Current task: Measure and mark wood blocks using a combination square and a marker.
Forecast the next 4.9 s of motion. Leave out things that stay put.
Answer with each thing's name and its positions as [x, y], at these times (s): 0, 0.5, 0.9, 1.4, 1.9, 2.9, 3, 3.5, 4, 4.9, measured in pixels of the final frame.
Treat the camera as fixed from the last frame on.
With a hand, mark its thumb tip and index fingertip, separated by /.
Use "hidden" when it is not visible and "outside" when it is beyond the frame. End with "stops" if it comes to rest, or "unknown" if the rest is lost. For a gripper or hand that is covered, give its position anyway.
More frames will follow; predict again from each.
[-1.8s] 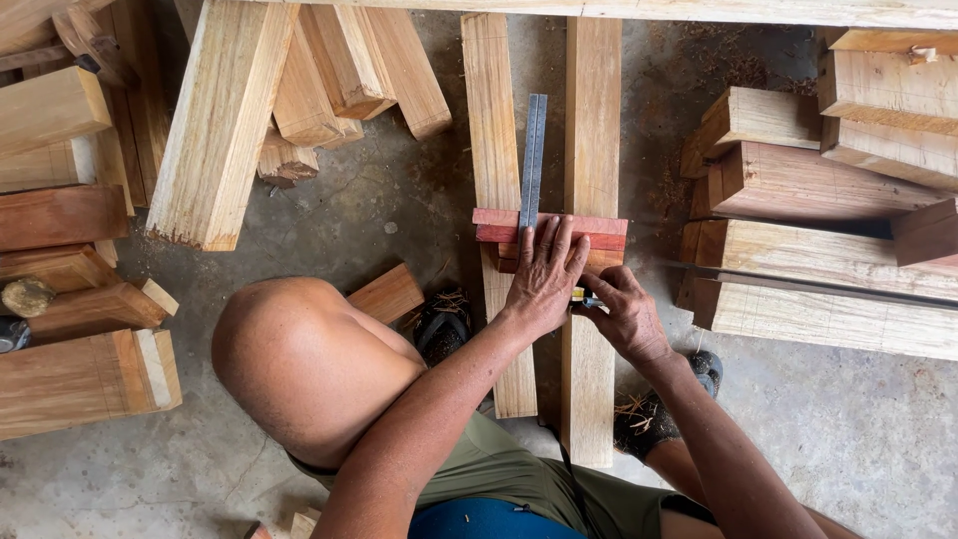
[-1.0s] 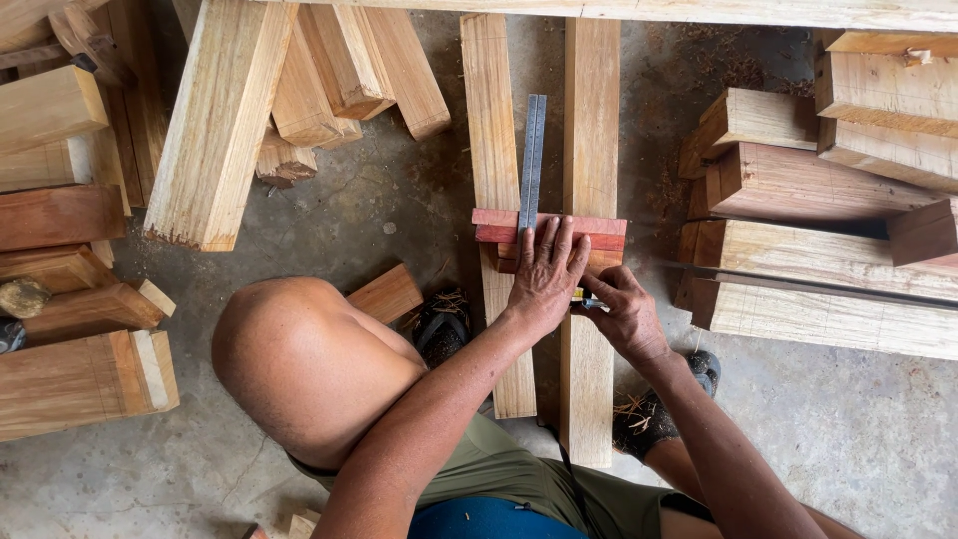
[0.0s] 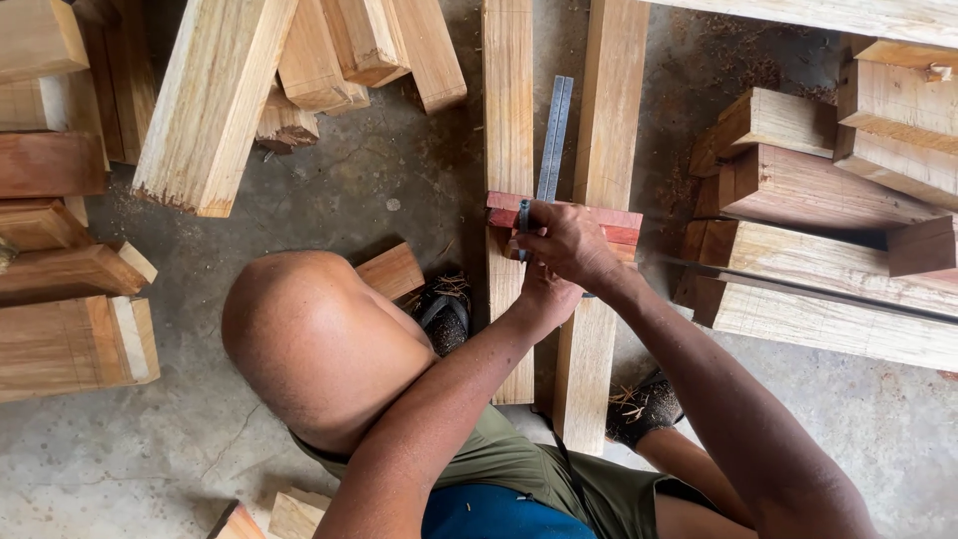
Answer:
blue-gray marker: [524, 228] [536, 163] [625, 220] [516, 222] [553, 161] [599, 282] [596, 281] [595, 282] [593, 283] [647, 215]
left hand: [583, 267]/[594, 248] [581, 276]/[602, 226] [589, 270]/[600, 242] [591, 255]/[599, 222] stops
right hand: [516, 238]/[527, 231] [533, 155]/[530, 152] [601, 235]/[607, 228] [511, 238]/[528, 223] [545, 165]/[542, 154] [588, 301]/[597, 265] [587, 299]/[595, 261] [583, 300]/[592, 264] [583, 299]/[591, 265] [630, 222]/[619, 221]

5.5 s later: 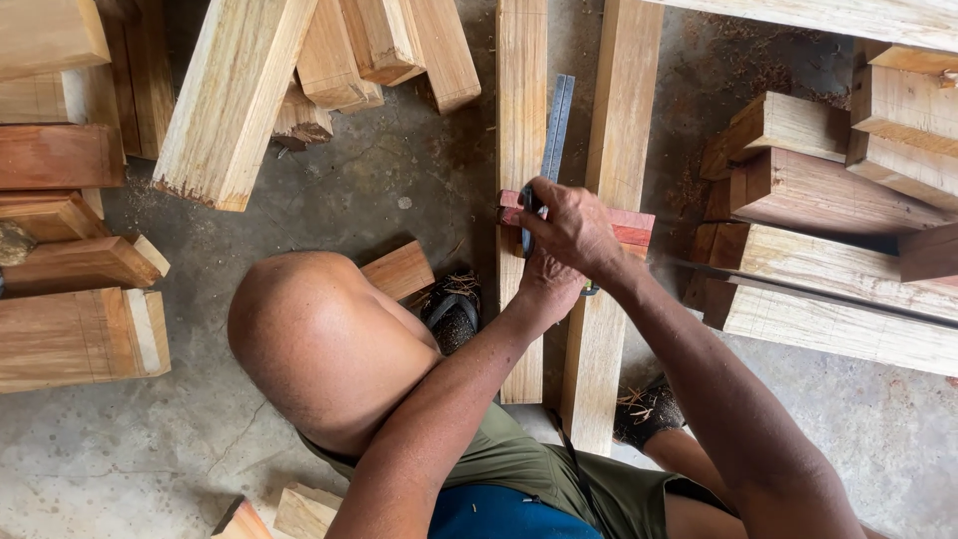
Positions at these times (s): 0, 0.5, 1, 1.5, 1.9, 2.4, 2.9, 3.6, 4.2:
combination square: [549, 174] [541, 207] [550, 169] [542, 209] [550, 181] [549, 180] [543, 215] [670, 300] [763, 303]
blue-gray marker: [527, 219] [534, 153] [522, 210] [538, 161] [527, 225] [523, 225] [651, 169] [638, 362] [742, 376]
left hand: [587, 258]/[596, 227] [582, 274]/[608, 234] [578, 268]/[589, 244] [583, 274]/[606, 235] [577, 267]/[589, 241] [578, 271]/[588, 246] [579, 279]/[606, 250] [673, 295]/[671, 265] [589, 282]/[614, 180]
right hand: [516, 216]/[534, 205] [523, 160]/[528, 150] [512, 213]/[530, 203] [531, 160]/[530, 151] [519, 227]/[529, 216] [514, 231]/[523, 216] [637, 174]/[635, 164] [655, 329]/[646, 313] [740, 336]/[738, 312]

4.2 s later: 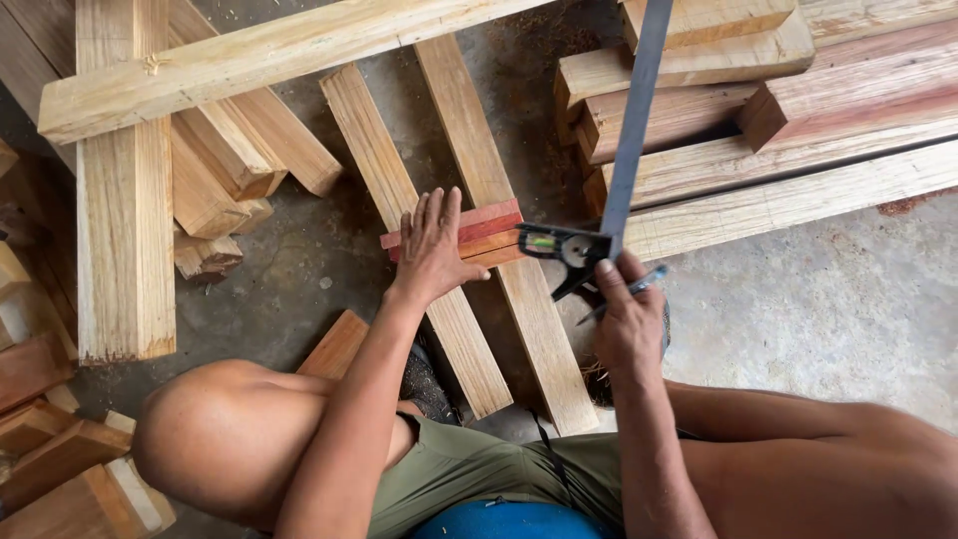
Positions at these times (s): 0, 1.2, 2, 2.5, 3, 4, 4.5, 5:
combination square: [611, 225] [666, 216] [690, 237] [670, 242] [689, 238] stops
blue-gray marker: [626, 293] [668, 280] [664, 297] [651, 300] [692, 303] [541, 283] [542, 284] [530, 280]
pinkish-red wood block: [454, 225] [468, 243] [462, 225] [458, 218] [452, 198] [503, 208] [503, 211] [510, 232]
stack of red-orange wood blocks: [467, 247] [481, 276] [488, 258] stops
left hand: [492, 276]/[462, 185] [418, 220]/[424, 187] [457, 236]/[446, 207] [420, 194]/[479, 221] [422, 203]/[466, 207] [484, 256]/[475, 187] [483, 262]/[477, 192] [495, 265]/[502, 211]
right hand: [603, 261]/[597, 242] [651, 247]/[649, 222] [667, 263]/[669, 249] [655, 270]/[658, 267] [714, 278]/[694, 266] [522, 268]/[528, 250] [524, 269]/[531, 251] [514, 266]/[521, 243]

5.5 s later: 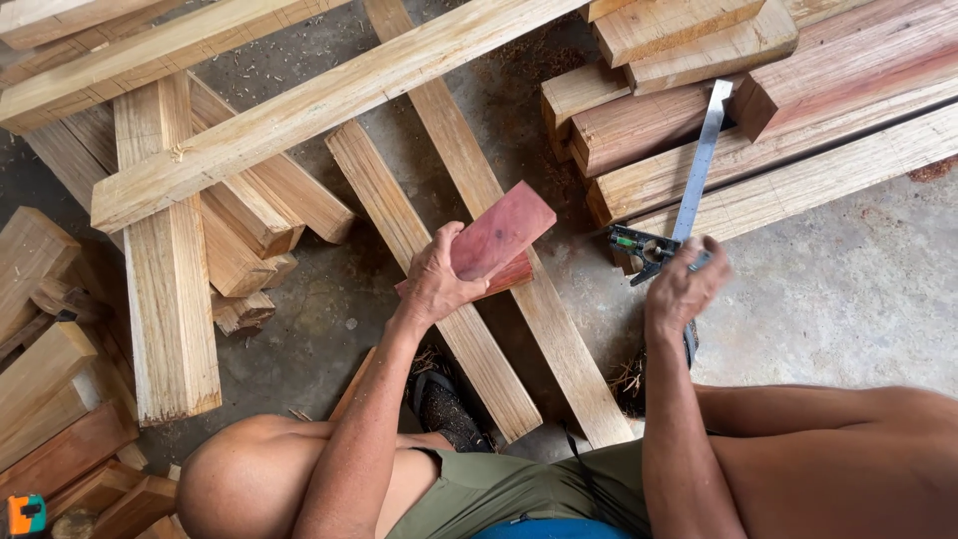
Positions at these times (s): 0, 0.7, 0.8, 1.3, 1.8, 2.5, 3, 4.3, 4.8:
combination square: [683, 225] [679, 231] [678, 233] [518, 269] [511, 258] [520, 252] [522, 252] [510, 242] [513, 241]
blue-gray marker: [696, 264] [694, 282] [691, 289] [570, 306] [553, 300] [553, 296] [552, 296] [529, 239] [538, 243]
pinkish-red wood block: [491, 240] [474, 258] stops
left hand: [486, 284]/[461, 221] [460, 297]/[451, 236] [453, 296]/[447, 237] [480, 293]/[465, 233] [498, 291]/[499, 246] [505, 282]/[507, 254] stops
right hand: [690, 242]/[697, 247] [678, 257]/[679, 254] [678, 259]/[679, 255] [543, 293]/[536, 288] [524, 287]/[517, 282] [528, 283]/[518, 272] [527, 282]/[517, 272] [517, 241]/[510, 226] [522, 242]/[520, 228]

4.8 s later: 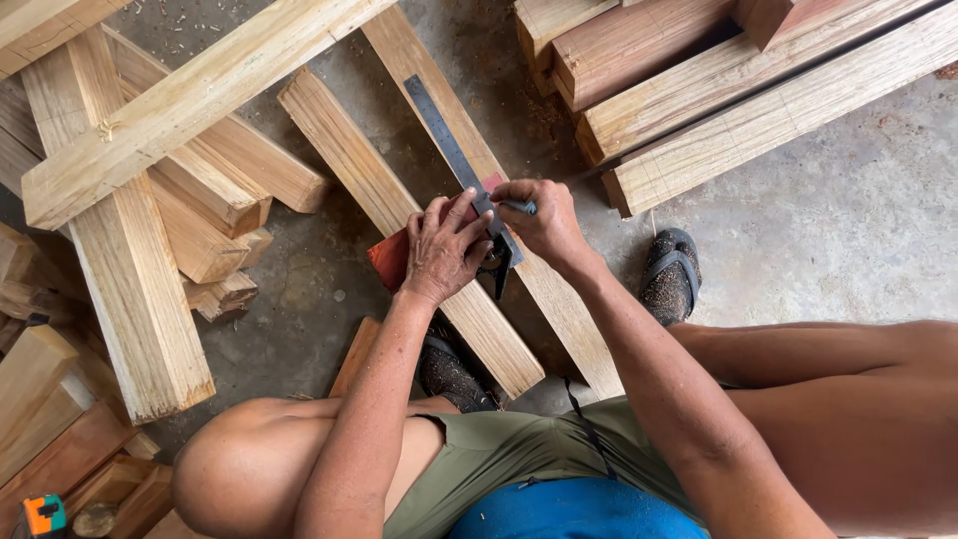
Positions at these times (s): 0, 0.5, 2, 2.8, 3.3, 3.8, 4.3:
combination square: [485, 208] [488, 217] [494, 213] [493, 210] [494, 207] [498, 210] [506, 208]
blue-gray marker: [516, 205] [552, 235] [541, 251] [566, 228] [528, 195] [547, 223] [546, 251]
left hand: [487, 248]/[489, 218] [489, 246]/[488, 219] [497, 243]/[499, 217] [494, 244]/[497, 220] [500, 245]/[501, 222] [503, 245]/[504, 221] [506, 240]/[508, 214]
right hand: [499, 206]/[495, 191] [536, 236]/[533, 249] [520, 244]/[511, 233] [546, 220]/[534, 230] [508, 194]/[507, 183] [535, 232]/[528, 218] [526, 232]/[517, 236]

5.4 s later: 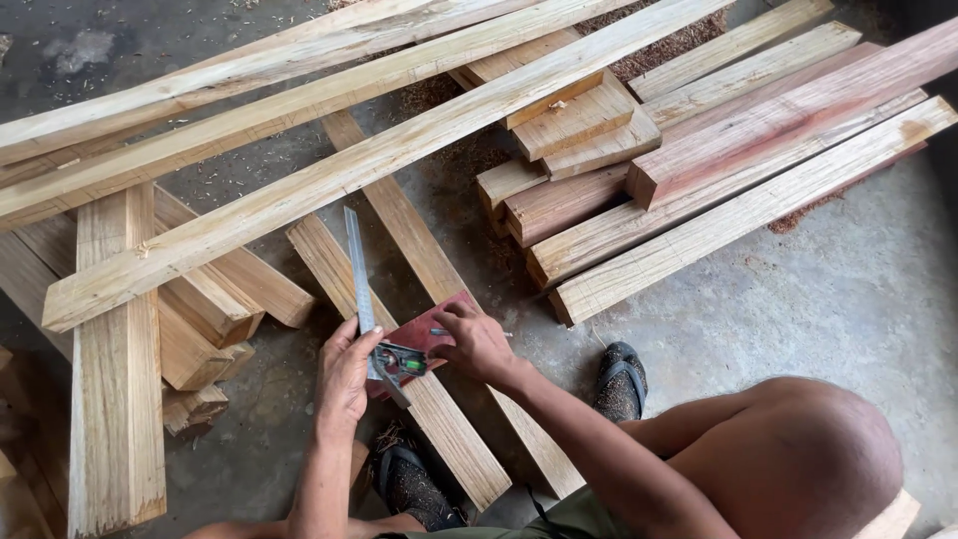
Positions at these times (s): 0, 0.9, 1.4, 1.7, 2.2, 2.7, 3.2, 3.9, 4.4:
combination square: [373, 341] [336, 360] [392, 340] [417, 337] [408, 336] [393, 317] stops
blue-gray marker: [455, 332] [486, 310] hidden hidden hidden hidden hidden hidden hidden
pinkish-red wood block: [430, 337] [422, 335] [420, 329] [415, 330] stops
left hand: [378, 329]/[383, 319] [323, 347]/[334, 334] [385, 328]/[396, 318] [393, 378]/[370, 306] [410, 352]/[403, 298] [449, 335]/[432, 300] [466, 343]/[439, 297] [473, 349]/[443, 299] [474, 350]/[444, 299]
right hand: [432, 356]/[433, 314] [442, 358]/[416, 314] [444, 376]/[427, 341] [469, 360]/[456, 335] [465, 363]/[446, 340] stops

